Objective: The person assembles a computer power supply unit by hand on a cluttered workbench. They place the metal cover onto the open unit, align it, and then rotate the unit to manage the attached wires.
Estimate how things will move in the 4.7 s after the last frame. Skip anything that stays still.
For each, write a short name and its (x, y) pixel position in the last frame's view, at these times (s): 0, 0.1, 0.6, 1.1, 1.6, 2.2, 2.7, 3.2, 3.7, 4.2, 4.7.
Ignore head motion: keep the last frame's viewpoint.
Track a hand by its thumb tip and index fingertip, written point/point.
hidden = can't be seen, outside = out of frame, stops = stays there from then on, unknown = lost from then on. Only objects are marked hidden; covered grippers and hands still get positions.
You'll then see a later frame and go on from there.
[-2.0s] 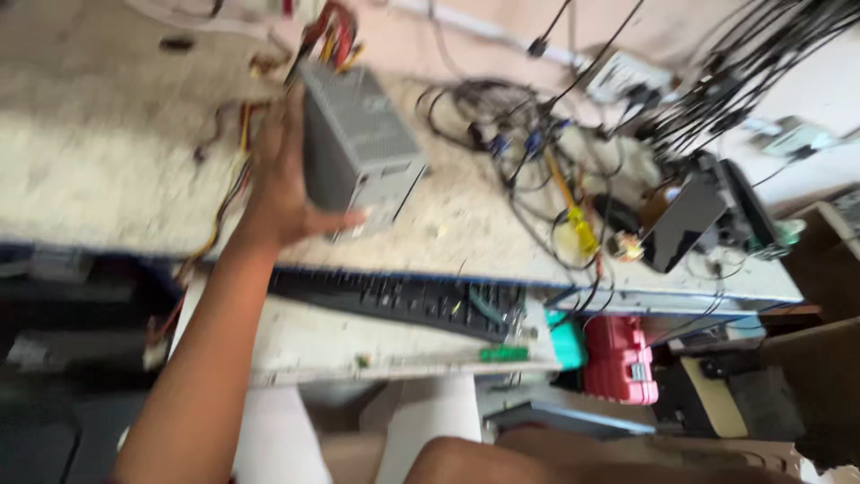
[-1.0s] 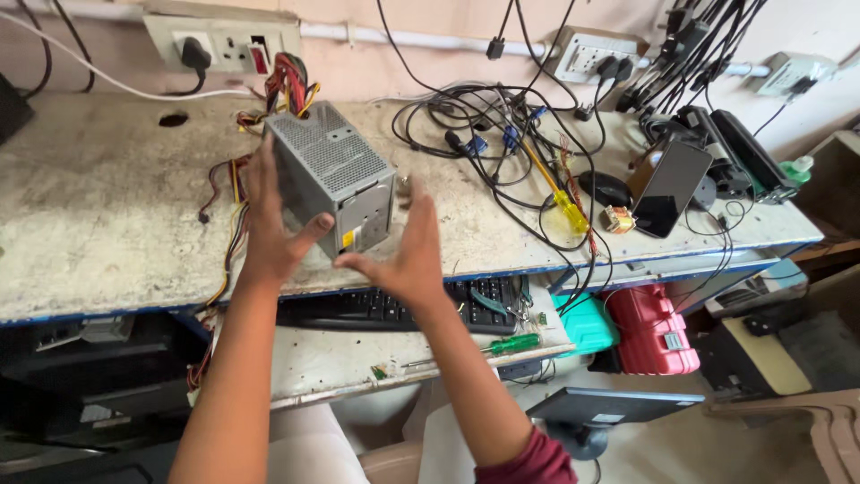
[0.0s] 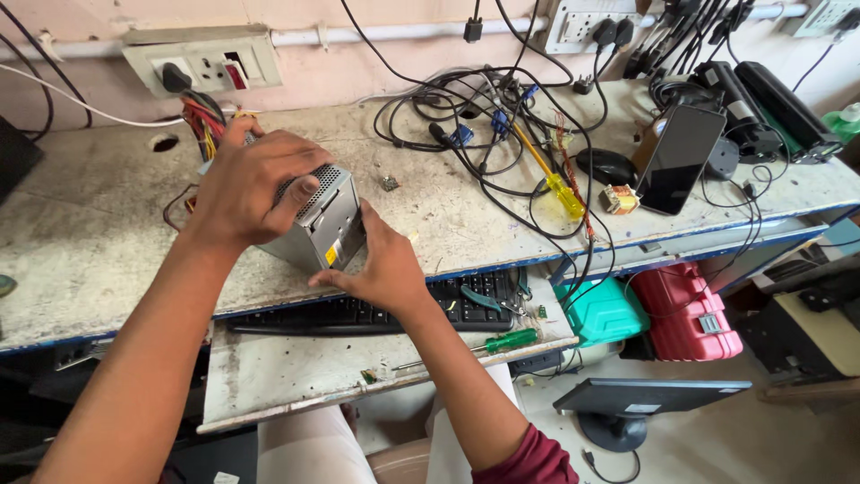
grey metal power supply unit: (314, 222) (313, 219) (301, 223) (301, 215) (296, 207) (296, 209) (301, 216) (298, 221) (295, 225) (273, 205) (315, 191)
left hand: (324, 181)/(326, 160) (318, 170)/(325, 158) (322, 210)/(309, 155) (318, 197)/(304, 149) (303, 168)/(292, 136) (303, 171)/(295, 139) (323, 189)/(311, 152) (324, 193)/(312, 159) (327, 197)/(313, 158) (154, 189)/(159, 157) (256, 238)/(245, 221)
right hand: (309, 283)/(357, 194) (309, 287)/(361, 188) (317, 292)/(350, 201) (318, 287)/(355, 202) (315, 288)/(353, 206) (310, 288)/(351, 199) (308, 296)/(354, 194) (313, 285)/(355, 209) (311, 282)/(354, 199) (318, 279)/(359, 205) (369, 246)/(371, 186)

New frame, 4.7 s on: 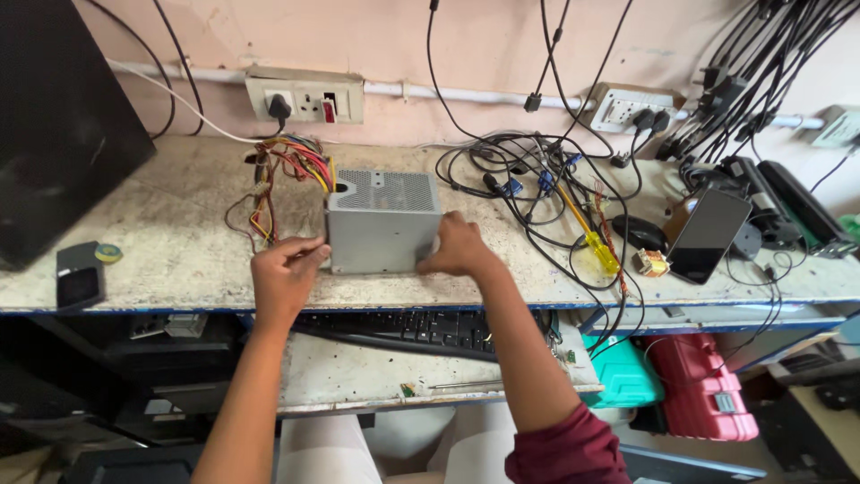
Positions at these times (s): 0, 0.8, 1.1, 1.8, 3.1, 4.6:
grey metal power supply unit: (382, 222) (375, 226) (357, 225) (373, 220) (370, 220) (366, 226)
left hand: (328, 253)/(319, 238) (354, 270)/(329, 207) (354, 269)/(328, 206) (353, 257)/(337, 202) (356, 257)/(337, 201) (349, 259)/(332, 211)
right hand: (419, 275)/(426, 225) (398, 265)/(361, 146) (362, 255)/(327, 173) (374, 244)/(343, 158) (375, 241)/(343, 159) (369, 238)/(351, 160)

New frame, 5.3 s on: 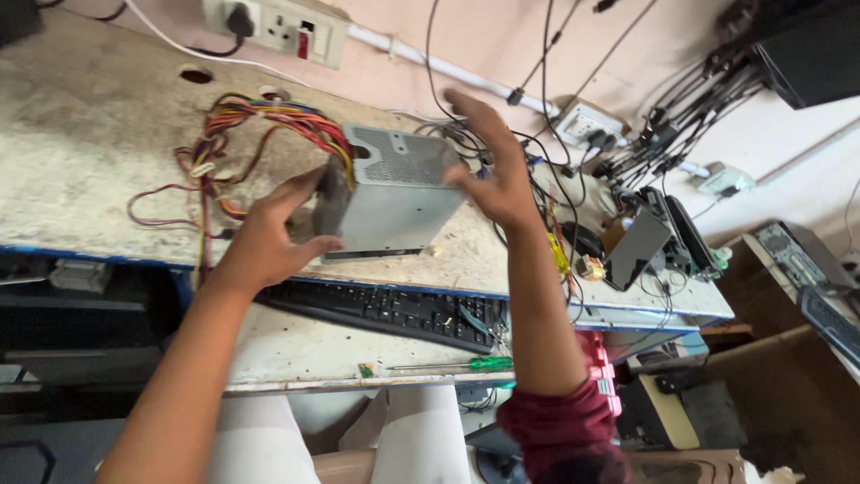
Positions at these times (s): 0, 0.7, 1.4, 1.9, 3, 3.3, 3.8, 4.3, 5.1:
grey metal power supply unit: (387, 195) (385, 209) (385, 212) (378, 210) (369, 201) (338, 218) (342, 219) (328, 200) (321, 227)
left hand: (343, 245)/(320, 168) (341, 251)/(324, 180) (335, 266)/(312, 182) (333, 259)/(318, 182) (305, 207)/(290, 161) (303, 198)/(297, 175) (375, 293)/(284, 225) (334, 257)/(258, 175) (346, 277)/(251, 181)
right hand: (441, 183)/(450, 98) (357, 132)/(369, 117) (362, 130)/(372, 107) (332, 115)/(342, 136) (442, 197)/(424, 172) (401, 243)/(391, 217) (381, 286)/(387, 216) (390, 294)/(413, 219) (304, 217)/(281, 173)

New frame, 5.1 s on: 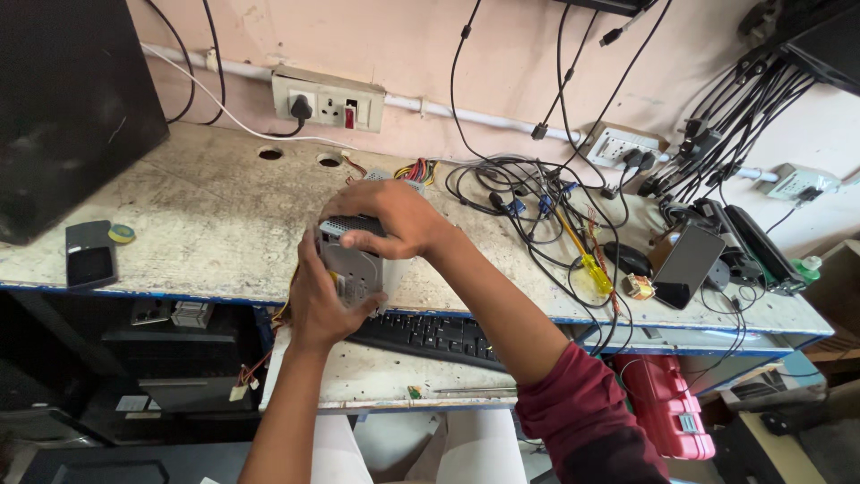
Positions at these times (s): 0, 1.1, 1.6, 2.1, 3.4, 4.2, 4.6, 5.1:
grey metal power supply unit: (363, 255) (372, 248) (373, 249) (372, 231) (370, 245) (374, 246) (370, 242) (359, 247)
left hand: (388, 296)/(310, 225) (391, 305)/(324, 229) (396, 315)/(330, 230) (387, 299)/(330, 241) (374, 306)/(326, 251) (391, 259)/(306, 203) (387, 256)/(323, 219) (384, 254)/(319, 218)
right hand: (346, 247)/(330, 216) (357, 218)/(341, 193) (355, 222)/(341, 197) (483, 173)/(470, 175) (349, 170)/(345, 154) (334, 197)/(336, 206) (321, 192)/(336, 202) (332, 225)/(328, 209)

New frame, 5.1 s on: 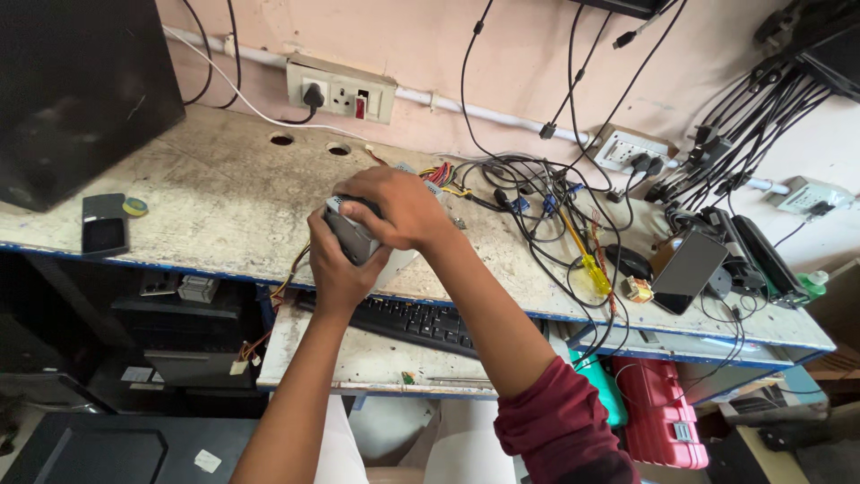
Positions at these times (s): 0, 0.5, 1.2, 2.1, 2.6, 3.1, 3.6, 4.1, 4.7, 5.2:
grey metal power supply unit: (370, 235) (376, 234) (374, 216) (386, 240) (373, 233) (367, 234) (375, 229) (377, 231) (399, 234) (397, 239)
bundle of coloured power supply wires: (438, 176) (438, 176) (438, 176) (438, 176) (438, 176) (451, 218) (454, 217) (454, 217) (461, 217) (448, 212)
left hand: (393, 244)/(333, 205) (397, 246)/(335, 210) (344, 187)/(336, 183) (365, 248)/(352, 193) (325, 227)/(333, 203) (315, 224)/(328, 201) (334, 225)/(348, 205) (330, 228)/(337, 186) (435, 255)/(414, 170) (436, 264)/(416, 186)
right hand: (346, 211)/(342, 196) (320, 156)/(345, 178) (475, 220)/(468, 225) (424, 289)/(431, 229) (424, 293)/(428, 238) (451, 240)/(448, 231) (455, 249)/(402, 240) (434, 269)/(430, 187) (445, 230)/(446, 193) (454, 213)/(444, 202)

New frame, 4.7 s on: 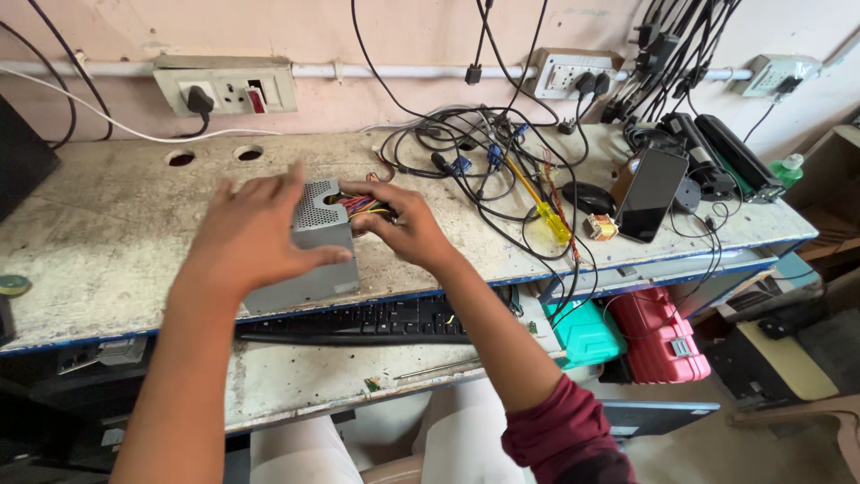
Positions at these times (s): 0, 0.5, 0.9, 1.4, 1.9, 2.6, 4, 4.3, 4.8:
bundle of coloured power supply wires: (365, 206) (359, 200) (357, 190) (339, 173) (361, 193) (360, 203) (359, 193) (344, 175) (351, 209)
left hand: (344, 258)/(295, 165) (350, 266)/(306, 182) (342, 271)/(307, 187) (354, 259)/(310, 194) (340, 203)/(313, 194) (328, 271)/(309, 182) (342, 272)/(318, 191) (347, 267)/(315, 191) (341, 288)/(319, 211)
right hand: (349, 226)/(340, 183) (364, 200)/(353, 190) (347, 188)/(345, 182) (327, 190)/(331, 178) (349, 173)/(367, 197) (344, 218)/(344, 197) (335, 197)/(363, 198) (326, 181)/(347, 177) (335, 177)/(359, 186)

